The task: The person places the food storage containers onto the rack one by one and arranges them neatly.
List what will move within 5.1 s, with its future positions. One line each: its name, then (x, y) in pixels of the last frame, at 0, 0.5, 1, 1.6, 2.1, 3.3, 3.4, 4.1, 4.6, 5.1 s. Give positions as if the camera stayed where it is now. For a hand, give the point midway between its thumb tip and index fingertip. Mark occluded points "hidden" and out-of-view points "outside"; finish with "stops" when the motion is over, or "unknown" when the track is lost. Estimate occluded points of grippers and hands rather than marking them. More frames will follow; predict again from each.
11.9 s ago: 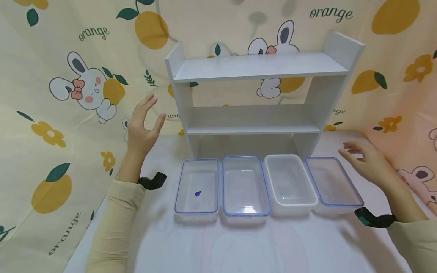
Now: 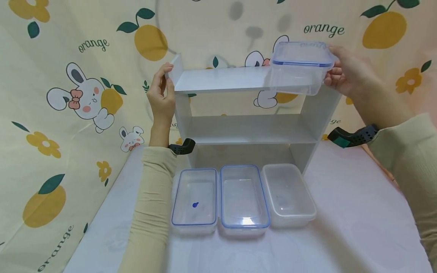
clear container with blue-rimmed lid: hidden (299, 68) (299, 67) (301, 66) (300, 65) (311, 62) stops

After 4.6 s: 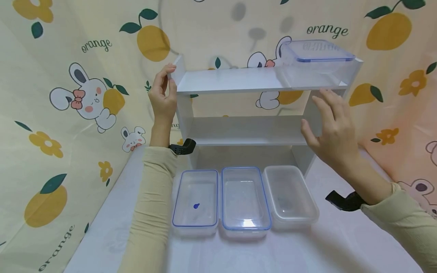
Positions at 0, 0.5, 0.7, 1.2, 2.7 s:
right hand: (312, 108) (309, 133) (309, 142) (311, 158) (311, 186)

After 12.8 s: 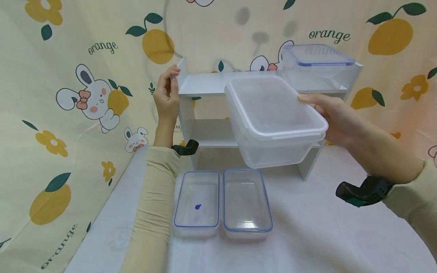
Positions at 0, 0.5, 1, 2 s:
clear container with white lid: (274, 120) (268, 112) (264, 100) (248, 89)
right hand: (300, 97) (295, 87) (292, 75) (275, 68)

